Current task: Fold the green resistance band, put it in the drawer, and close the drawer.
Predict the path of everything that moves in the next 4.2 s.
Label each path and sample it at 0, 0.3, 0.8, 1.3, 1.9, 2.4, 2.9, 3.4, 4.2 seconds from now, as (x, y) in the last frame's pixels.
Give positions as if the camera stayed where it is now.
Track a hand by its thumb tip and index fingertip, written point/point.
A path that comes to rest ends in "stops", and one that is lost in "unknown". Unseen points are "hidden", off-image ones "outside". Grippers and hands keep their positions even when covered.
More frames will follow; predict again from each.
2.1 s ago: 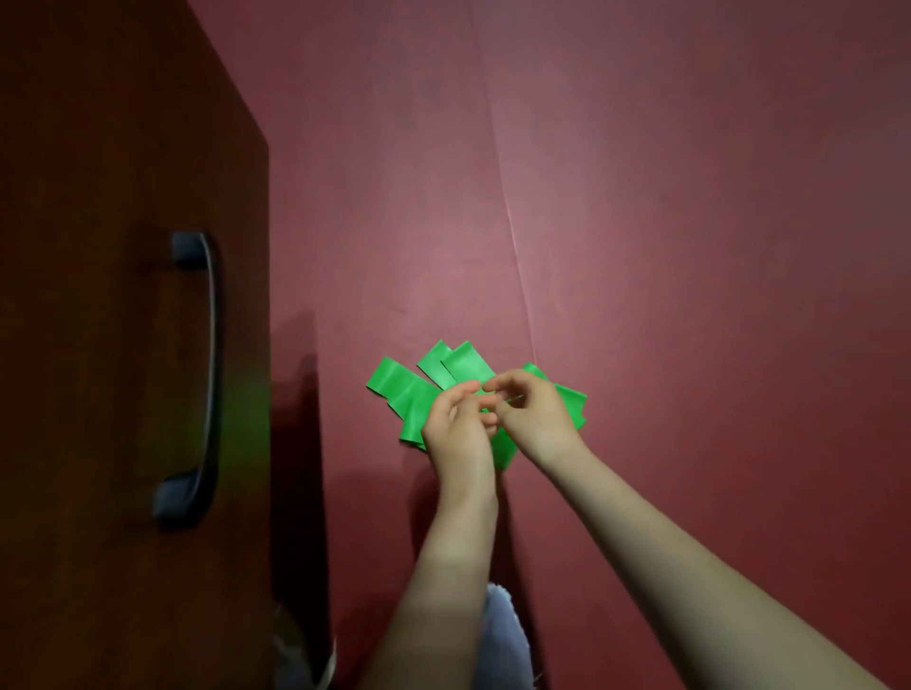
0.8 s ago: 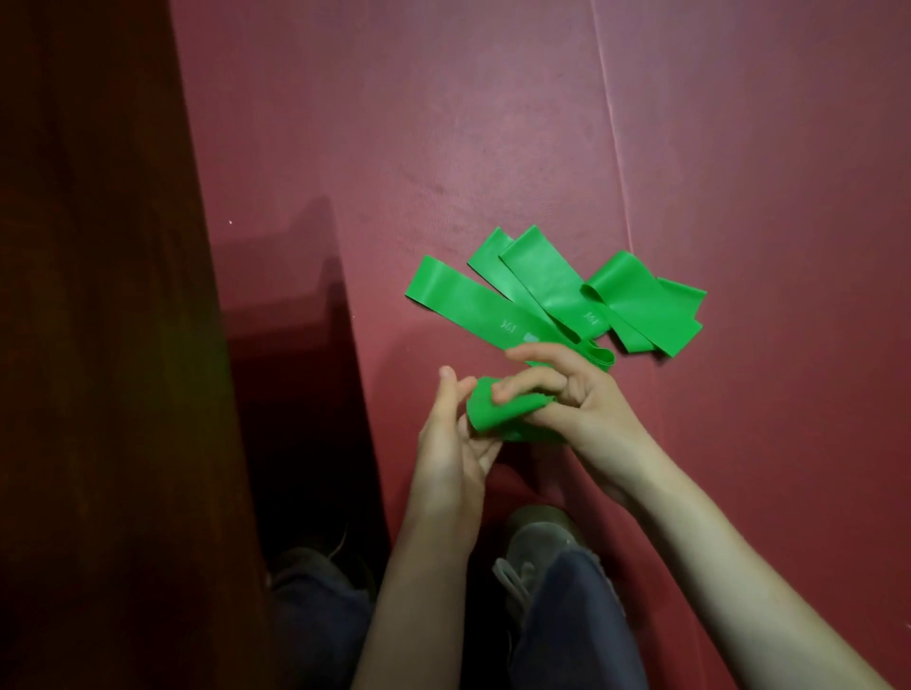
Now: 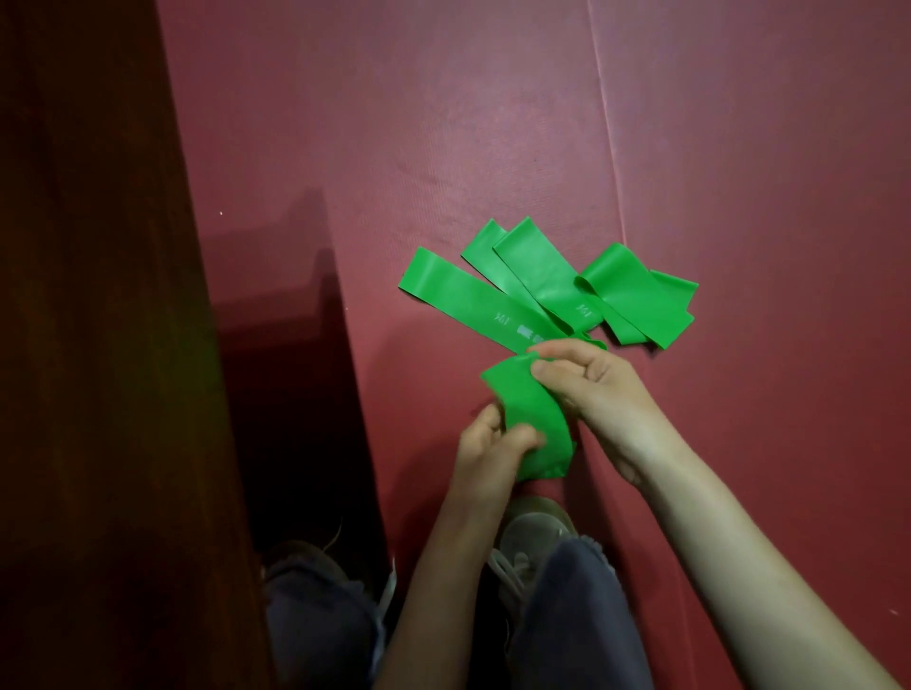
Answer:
green resistance band: (534, 413) (508, 409) (492, 397) (470, 400) (450, 382) (481, 409) (500, 399) (506, 389) (518, 386)
green resistance band: (484, 304) (484, 304) (471, 307) (506, 365) (507, 419) (510, 398) hidden hidden hidden
green resistance band: (534, 273) (534, 273) (534, 273) (534, 273) (534, 273) (534, 273) (534, 273) (534, 273) (536, 303)
left hand: (556, 426)/(550, 401) (489, 383)/(510, 400) (474, 358)/(495, 365) (442, 370)/(460, 371) (444, 359)/(489, 366) (455, 356)/(494, 356) (502, 360)/(528, 363) (480, 355)/(505, 362) (502, 351)/(524, 358)
right hand: (528, 369)/(523, 358) (517, 322)/(509, 315) (476, 321)/(488, 281) (490, 354)/(478, 331) (510, 440)/(475, 382) (503, 372)/(490, 355) (494, 387)/(481, 343) (534, 275)/(533, 259) (536, 264)/(542, 255)

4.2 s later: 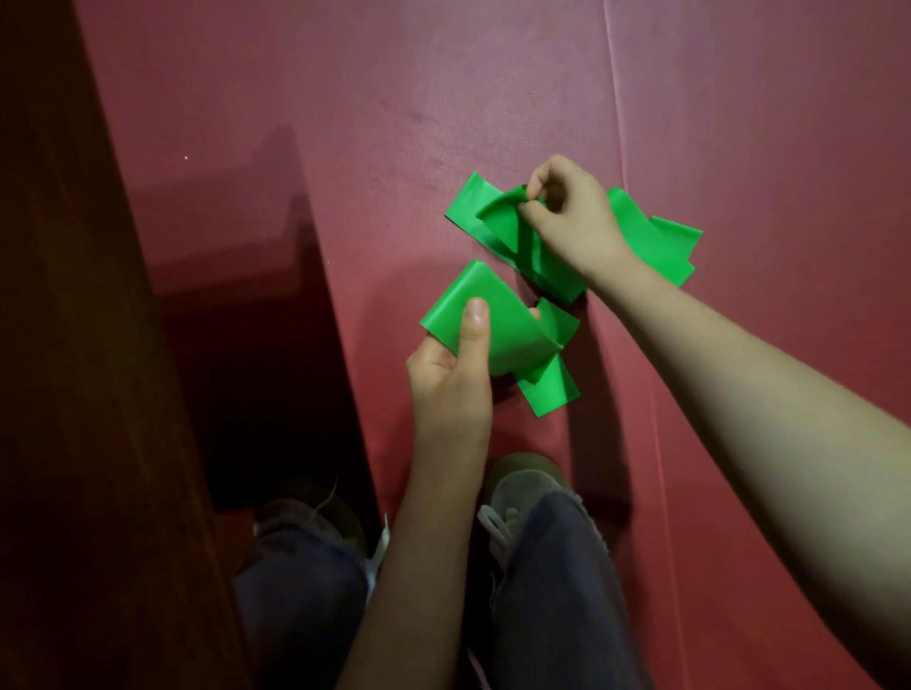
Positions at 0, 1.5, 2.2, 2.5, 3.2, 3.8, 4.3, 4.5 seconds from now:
green resistance band: (501, 331) (456, 328) (472, 335) (467, 330) (516, 334) (830, 550) hidden hidden
green resistance band: (520, 235) (460, 345) hidden hidden hidden hidden hidden hidden
green resistance band: (655, 239) (655, 239) (655, 239) (655, 239) (631, 268) outside hidden hidden
left hand: (483, 292)/(508, 301) (447, 312)/(464, 307) (457, 292)/(479, 302) (431, 271)/(470, 279) (478, 290)/(516, 298) unknown
right hand: (525, 204)/(531, 192) (450, 309)/(471, 277) (465, 301)/(491, 266) (521, 309)/(532, 316) (664, 285)/(666, 297) outside unknown

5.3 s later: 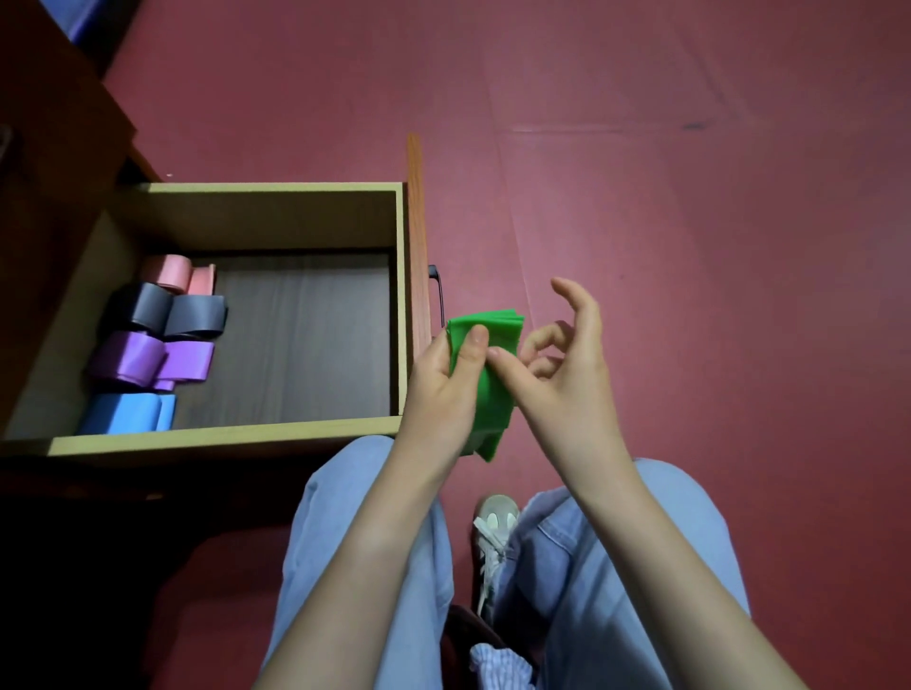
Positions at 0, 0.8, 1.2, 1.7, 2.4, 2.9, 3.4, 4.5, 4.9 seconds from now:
green resistance band: (487, 377) (505, 407) (500, 461) (497, 458) (492, 508) (477, 520) (467, 493) (466, 526) (343, 421)
left hand: (480, 321)/(501, 335) (492, 382)/(511, 374) (473, 400)/(504, 403) (499, 417)/(510, 381) (472, 448)/(501, 466) (491, 462)/(508, 466) (478, 456)/(478, 432) (469, 486)/(460, 445) (335, 397)/(319, 368)
right hand: (489, 346)/(537, 278) (519, 373)/(519, 355) (520, 433)/(505, 404) (498, 468)/(484, 445) (501, 455)/(494, 438) (493, 479)/(461, 457) (471, 487)/(455, 469) (493, 487)/(487, 428) (359, 429)/(346, 404)

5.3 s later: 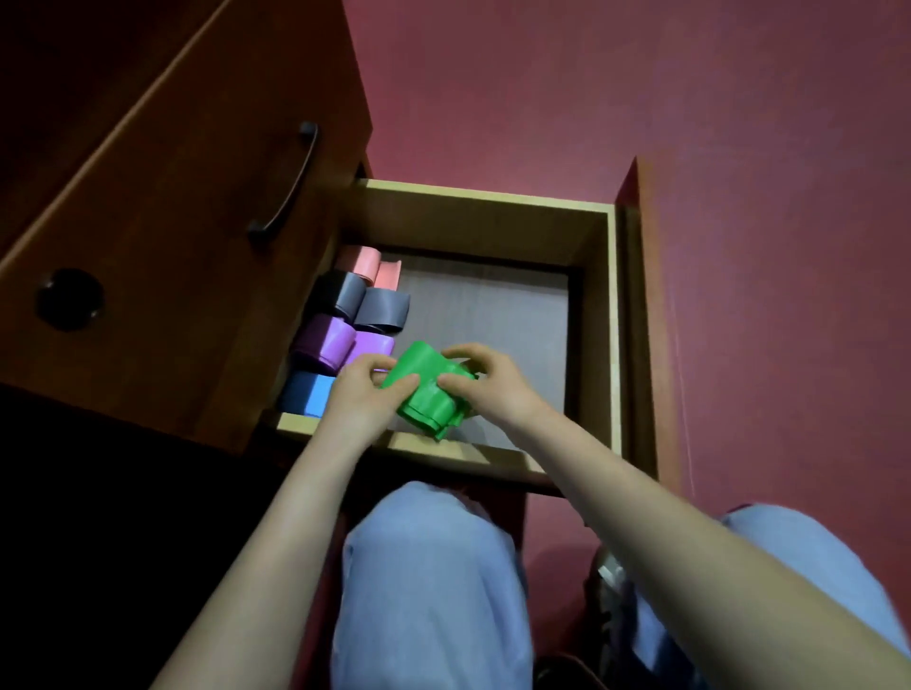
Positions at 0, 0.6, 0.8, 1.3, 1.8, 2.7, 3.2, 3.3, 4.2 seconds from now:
green resistance band: (428, 388) (394, 399) (397, 397) (395, 399) (395, 399) (395, 399) hidden hidden hidden
wooden drawer with black handle: (470, 327) (470, 327) (470, 327) (470, 327) (475, 335) (426, 329) (379, 324) (377, 320) (355, 286)
left hand: (412, 377)/(397, 367) (364, 389)/(358, 383) (372, 376)/(363, 366) (545, 345)/(541, 335) (672, 416)/(679, 395) (557, 383)/(559, 370) (432, 357)/(436, 349) (419, 360)/(424, 349) (326, 398)/(332, 324)
right hand: (437, 378)/(435, 357) (394, 387)/(396, 374) (401, 372)/(412, 355) (572, 371)/(548, 319) (623, 452)/(623, 405) (501, 417)/(516, 374) (373, 388)/(403, 355) (358, 405)/(401, 347) (291, 436)/(279, 399)

